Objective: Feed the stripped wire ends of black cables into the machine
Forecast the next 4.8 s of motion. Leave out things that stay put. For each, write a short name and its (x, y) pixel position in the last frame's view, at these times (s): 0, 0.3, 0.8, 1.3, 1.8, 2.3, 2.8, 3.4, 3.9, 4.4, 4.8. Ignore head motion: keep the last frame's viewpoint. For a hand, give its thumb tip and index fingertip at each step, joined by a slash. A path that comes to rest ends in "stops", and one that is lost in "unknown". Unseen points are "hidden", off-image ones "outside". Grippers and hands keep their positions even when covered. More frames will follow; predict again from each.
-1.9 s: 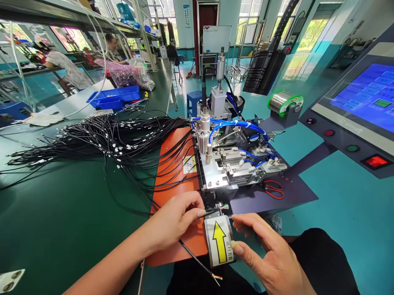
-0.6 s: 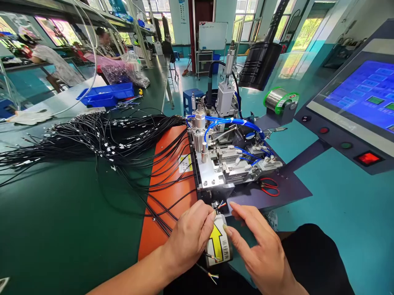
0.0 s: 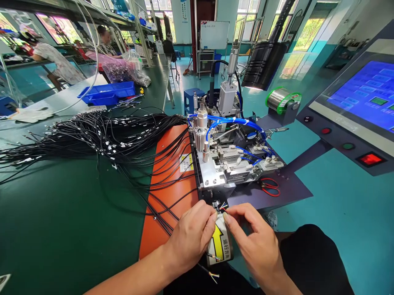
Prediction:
left hand: (215, 216)/(216, 225) (215, 218)/(217, 225) (218, 223)/(218, 228) (217, 223)/(219, 227) (217, 224)/(220, 227) (218, 224)/(221, 225) (218, 223)/(211, 237) (219, 225)/(214, 235) (219, 225)/(214, 236) (210, 216)/(218, 212) (204, 213)/(217, 208)
right hand: (230, 217)/(226, 216) (229, 218)/(226, 222) (230, 207)/(231, 217) (238, 201)/(234, 204) (231, 212)/(229, 222) (228, 215)/(231, 225) (227, 215)/(224, 224) (232, 211)/(232, 228) (228, 212)/(228, 223) (224, 200)/(223, 209) (222, 196)/(220, 204)

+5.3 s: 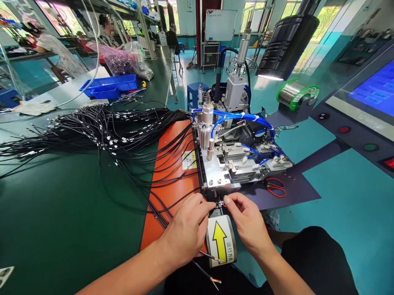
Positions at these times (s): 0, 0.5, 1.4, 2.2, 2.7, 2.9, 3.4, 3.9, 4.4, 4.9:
black cable with stripped end: (160, 200) (160, 200) (159, 202) (155, 206) (153, 208) (153, 208) (154, 208) (162, 211) (170, 205) (170, 205)
black cable with stripped end: (160, 215) (160, 215) (160, 215) (160, 215) (160, 215) (160, 215) (160, 215) (160, 215) (162, 218) (161, 204)
left hand: (205, 213)/(220, 209) (207, 212)/(218, 210) (206, 212)/(216, 212) (208, 213)/(218, 210) (208, 211)/(217, 211) (209, 212)/(217, 210) (208, 210)/(214, 210) (202, 214)/(210, 211) (213, 234)/(219, 236) (201, 214)/(205, 218)
right hand: (225, 197)/(223, 205) (226, 198)/(224, 206) (226, 197)/(224, 207) (227, 202)/(227, 211) (227, 203)/(218, 199) (226, 201)/(221, 203) (227, 199)/(225, 205) (231, 213)/(227, 212) (216, 257)/(209, 264) (224, 232)/(217, 236)

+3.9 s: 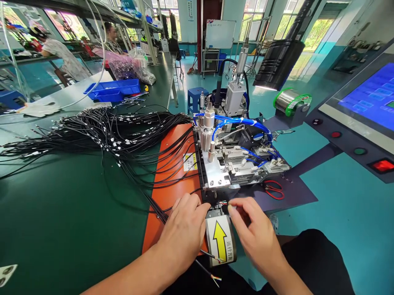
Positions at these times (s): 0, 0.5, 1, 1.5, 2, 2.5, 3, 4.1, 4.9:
black cable with stripped end: (165, 210) (172, 203) stops
black cable with stripped end: (162, 213) (164, 218) (162, 204) (166, 204) (168, 204) (167, 204) (167, 203) (166, 206) (165, 207)
left hand: (202, 213)/(210, 211) (213, 233)/(219, 235) (202, 214)/(206, 217) (221, 223)/(224, 224) (219, 220)/(218, 226) (218, 220)/(218, 226) (218, 220)/(218, 227) (210, 216)/(220, 208) (209, 212)/(217, 207)
right hand: (231, 212)/(226, 212) (216, 254)/(209, 262) (224, 230)/(217, 234) (233, 220)/(234, 205) (240, 215)/(236, 213) (235, 204)/(233, 217) (233, 204)/(235, 220) (227, 199)/(225, 209) (226, 197)/(223, 207)

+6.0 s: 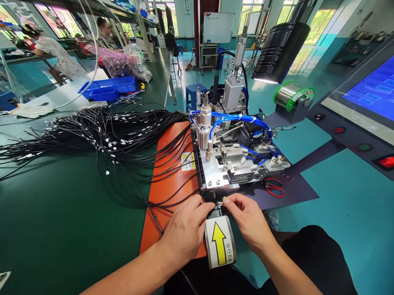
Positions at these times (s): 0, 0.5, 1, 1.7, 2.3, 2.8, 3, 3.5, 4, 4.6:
right hand: (224, 198)/(224, 208) (224, 197)/(223, 207) (231, 201)/(226, 200) (229, 202)/(223, 199) (224, 199)/(224, 207) (226, 199)/(225, 208) (225, 203)/(226, 212) (227, 202)/(225, 208) stops

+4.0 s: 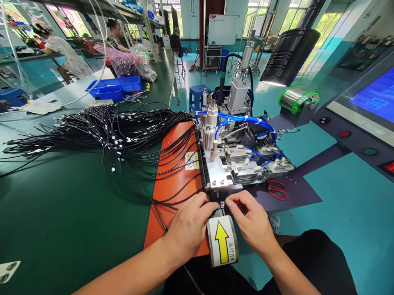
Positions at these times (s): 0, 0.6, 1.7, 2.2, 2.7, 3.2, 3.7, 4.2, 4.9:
black cable with stripped end: (166, 206) (166, 204) (177, 191) stops
black cable with stripped end: (161, 220) (161, 220) hidden (177, 202) stops
left hand: (209, 211)/(219, 210) (206, 208)/(213, 210) (200, 225)/(212, 209) (224, 221)/(231, 221) (221, 215)/(223, 221) (220, 214)/(221, 222) (221, 215)/(224, 216) (224, 219)/(224, 222) (225, 220)/(224, 223)

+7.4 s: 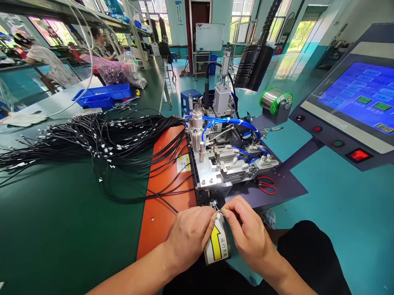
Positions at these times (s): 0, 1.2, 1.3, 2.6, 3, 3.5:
black cable with stripped end: (168, 204) (168, 205) (168, 204) (158, 211) stops
left hand: (216, 218)/(214, 225) (216, 219)/(215, 224) (216, 218)/(215, 223) (199, 211)/(210, 208) stops
right hand: (228, 209)/(226, 218) (224, 204)/(228, 217) (224, 204)/(227, 216) (219, 196)/(218, 206) stops

